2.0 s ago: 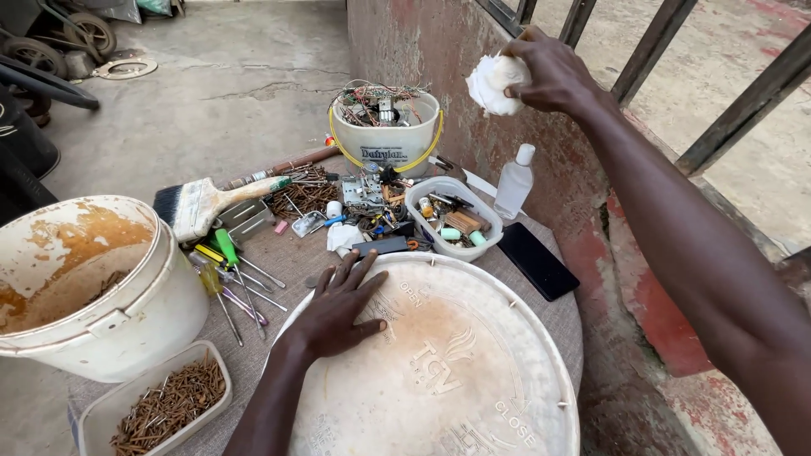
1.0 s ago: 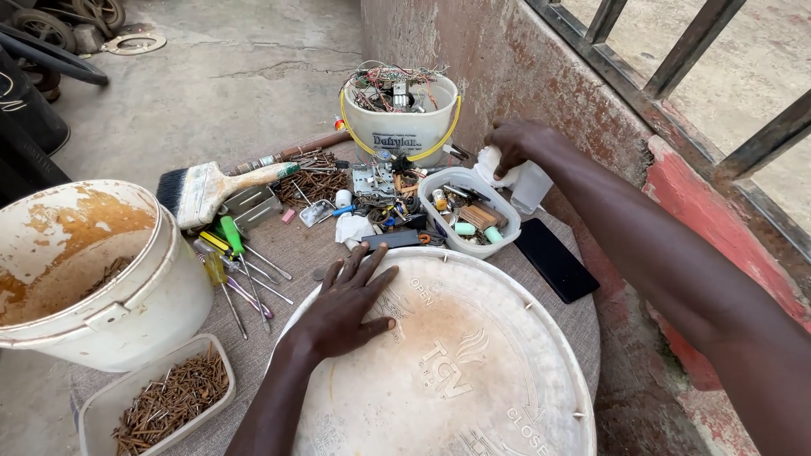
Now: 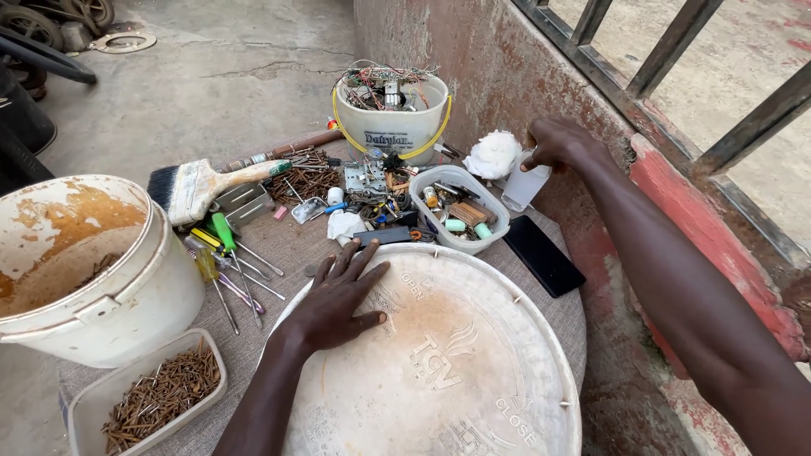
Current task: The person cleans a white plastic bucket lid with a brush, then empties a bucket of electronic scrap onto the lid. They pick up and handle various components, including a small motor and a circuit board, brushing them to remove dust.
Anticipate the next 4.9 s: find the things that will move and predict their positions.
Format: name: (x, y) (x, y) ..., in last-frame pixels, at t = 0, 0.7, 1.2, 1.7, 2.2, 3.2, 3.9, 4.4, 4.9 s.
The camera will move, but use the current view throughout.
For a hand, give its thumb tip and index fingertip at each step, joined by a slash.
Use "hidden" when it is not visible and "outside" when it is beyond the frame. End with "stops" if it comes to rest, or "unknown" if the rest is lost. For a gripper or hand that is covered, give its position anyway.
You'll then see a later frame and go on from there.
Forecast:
clear bottle with white cap: (525, 182) (552, 199) (560, 191) stops
white ice cream tub with yellow handle: (392, 114) (392, 114) (392, 114) (387, 113) (390, 108) (394, 179) (424, 314) (425, 304) (413, 307)
pile of electronic scrap with circuit board: (385, 89) (385, 89) (385, 89) (385, 89) (385, 85) (379, 174) (423, 332) (437, 375) (429, 382)
left hand: (385, 317)/(388, 268) (385, 316)/(387, 267) (385, 316)/(388, 267) (384, 318)/(389, 265) (382, 313)/(386, 260) (259, 192)/(346, 203) (355, 344)/(308, 301) (374, 348)/(305, 298) (312, 320)/(339, 305)
right hand: (527, 164)/(537, 155) (550, 185)/(558, 171) (509, 181)/(502, 156) (430, 78)/(451, 103) (438, 114)/(439, 111) (474, 172)/(468, 129) (482, 318)/(507, 263) (475, 322)/(480, 269) (474, 324)/(480, 273)

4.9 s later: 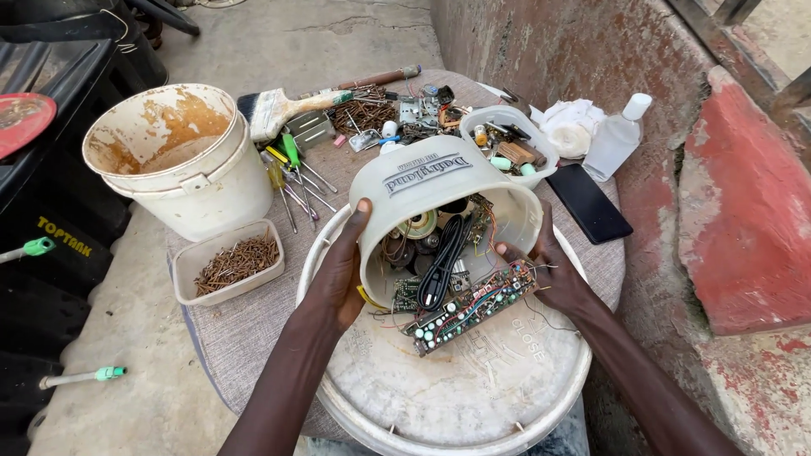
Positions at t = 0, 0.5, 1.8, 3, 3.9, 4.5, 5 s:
white ice cream tub with yellow handle: (446, 215) (441, 206) (463, 216) (454, 242) (475, 149) (515, 44) outside
pile of electronic scrap with circuit board: (450, 272) (450, 285) (438, 290) stops
left hand: (359, 215)/(384, 215) (373, 217)/(351, 196) (407, 259)/(351, 136) (369, 348)/(333, 181) (368, 89)/(394, 80) (366, 109)/(354, 45) (392, 162)/(399, 154)
right hand: (503, 245)/(516, 200) (561, 213)/(522, 193) (528, 279)/(521, 197) (498, 319)/(501, 226) (566, 244)/(592, 111) (583, 76)/(582, 42) outside/(551, 3)

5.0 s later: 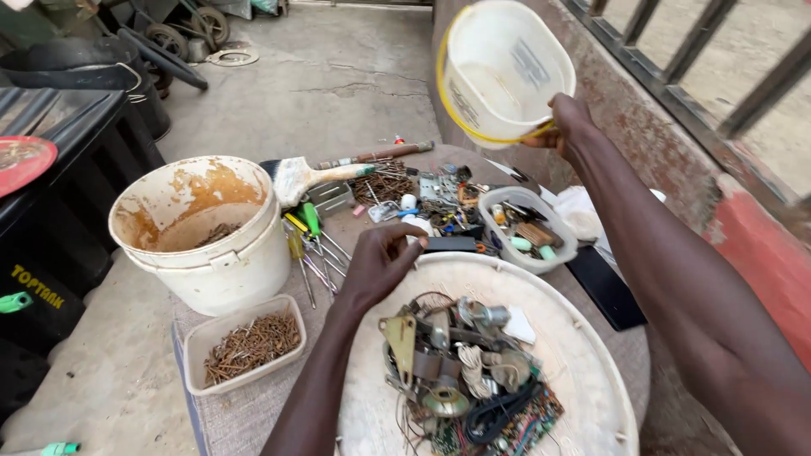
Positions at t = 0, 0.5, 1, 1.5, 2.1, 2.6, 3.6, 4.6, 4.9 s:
white ice cream tub with yellow handle: (507, 73) (483, 135) (478, 137) (478, 153) stops
pile of electronic scrap with circuit board: (466, 375) (466, 375) (466, 375) (466, 375) (439, 368) (434, 331) (458, 341) stops
white string bundle with metal plumb bob: (485, 371) (485, 371) (485, 371) (485, 371) (485, 371) (485, 371) (488, 263) (515, 279) (541, 268)
left hand: (423, 249)/(430, 240) (420, 248)/(422, 255) (416, 250)/(419, 254) (418, 252)/(419, 257) (421, 262)/(433, 256) (386, 224)/(400, 244) (388, 232)/(402, 240) (434, 267)/(456, 262) (459, 283)/(478, 275)
right hand: (551, 98)/(560, 105) (533, 120)/(528, 135) (521, 122)/(519, 150) (497, 308)/(467, 231) outside/(465, 364) (455, 404)/(458, 311) (504, 271)/(494, 264) (504, 272)/(498, 259) (530, 262)/(531, 250)

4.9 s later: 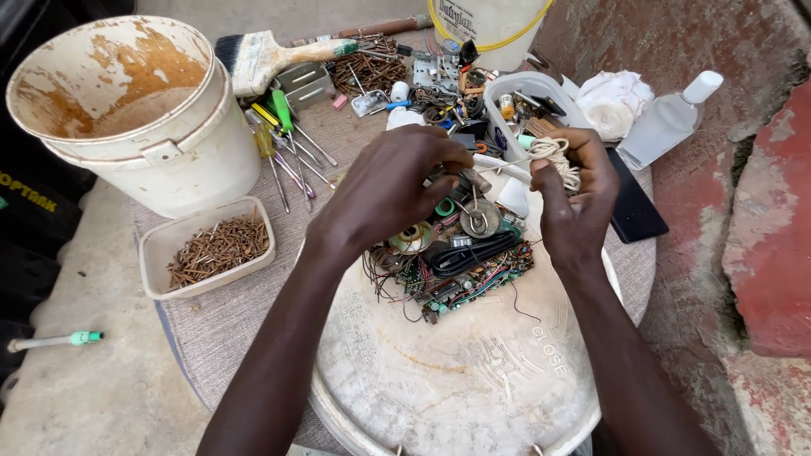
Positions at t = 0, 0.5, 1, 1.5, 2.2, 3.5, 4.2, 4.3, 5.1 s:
white string bundle with metal plumb bob: (553, 165) (583, 157) (641, 151) (685, 142) outside (612, 231) (648, 217) stops
left hand: (449, 182)/(473, 172) (472, 172)/(502, 169) (454, 152)/(464, 164) (536, 212)/(554, 179) (557, 205)/(589, 179) (512, 199)/(537, 201) (525, 215)/(555, 206) stops
right hand: (540, 157)/(543, 142) (550, 152)/(555, 138) (621, 149)/(633, 128) (645, 133)/(656, 118) (778, 112)/(809, 69) (561, 219)/(557, 191) (556, 213)/(564, 188) (561, 209)/(570, 186) (555, 205)/(564, 182)

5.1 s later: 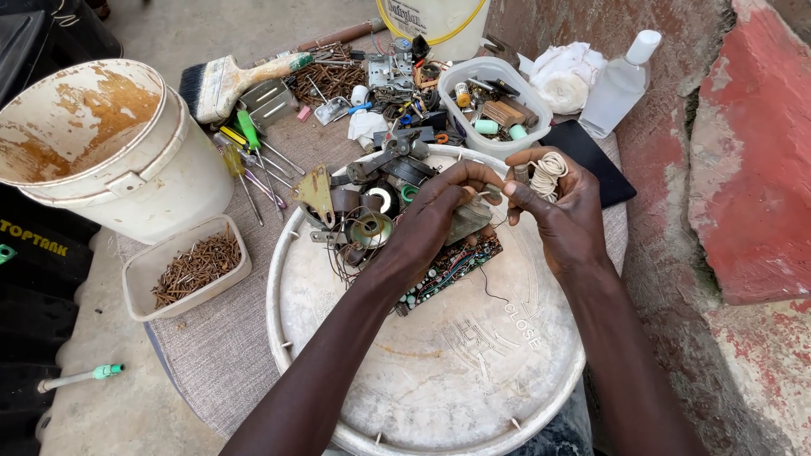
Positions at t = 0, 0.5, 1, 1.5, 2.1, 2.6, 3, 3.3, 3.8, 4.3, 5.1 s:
white string bundle with metal plumb bob: (546, 176) (552, 173) (547, 185) (550, 190) (527, 195) (508, 213) outside outside hidden hidden hidden
left hand: (469, 195)/(501, 184) (472, 190)/(499, 179) (470, 206)/(486, 189) (475, 203)/(499, 205) (463, 171)/(490, 183) (442, 130)/(464, 59) (315, 97)/(331, 108) (313, 110)/(318, 133) (311, 116)/(315, 141) (313, 112)/(316, 136) (309, 111)/(320, 128)
right hand: (501, 183)/(509, 160) (507, 180)/(517, 157) (504, 191)/(509, 170) (510, 202)/(508, 177) (500, 200)/(497, 174) (494, 182)/(491, 171) outside outside (442, 15)/(441, 21) outside (402, 125)/(385, 125)

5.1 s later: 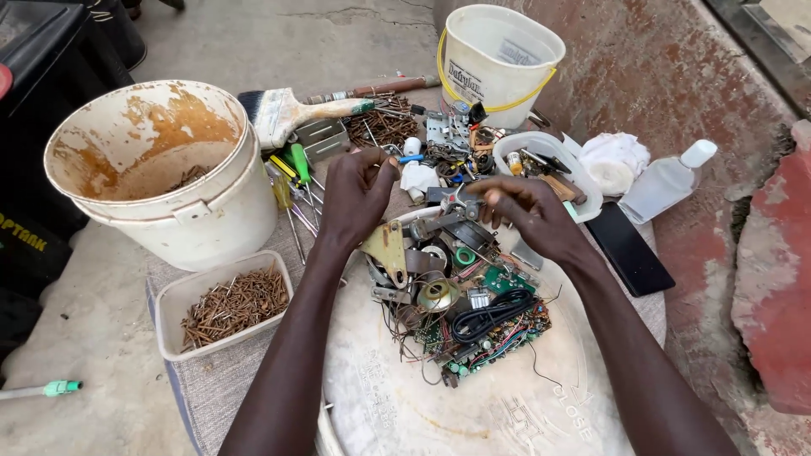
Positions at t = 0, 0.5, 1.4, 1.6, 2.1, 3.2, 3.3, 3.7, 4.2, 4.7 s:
silver metal valve fitting: (459, 203) (468, 195) (494, 173) (497, 163) (492, 169) (495, 177) stops
left hand: (390, 165)/(397, 181) (395, 163)/(403, 178) (505, 217)/(483, 137) (492, 194)/(492, 145) (479, 184)/(497, 146) (487, 188)/(463, 193) (492, 195)/(470, 173) (486, 193)/(464, 184) (489, 203)/(476, 145) (496, 207)/(491, 149)
right hand: (485, 194)/(464, 189) (483, 201)/(466, 173) (496, 180)/(489, 156) (498, 182)/(502, 155) (520, 168)/(485, 157) (500, 185)/(496, 166) (501, 185)/(496, 167) (504, 183)/(500, 168) (508, 180)/(505, 163) (507, 179)/(498, 165)

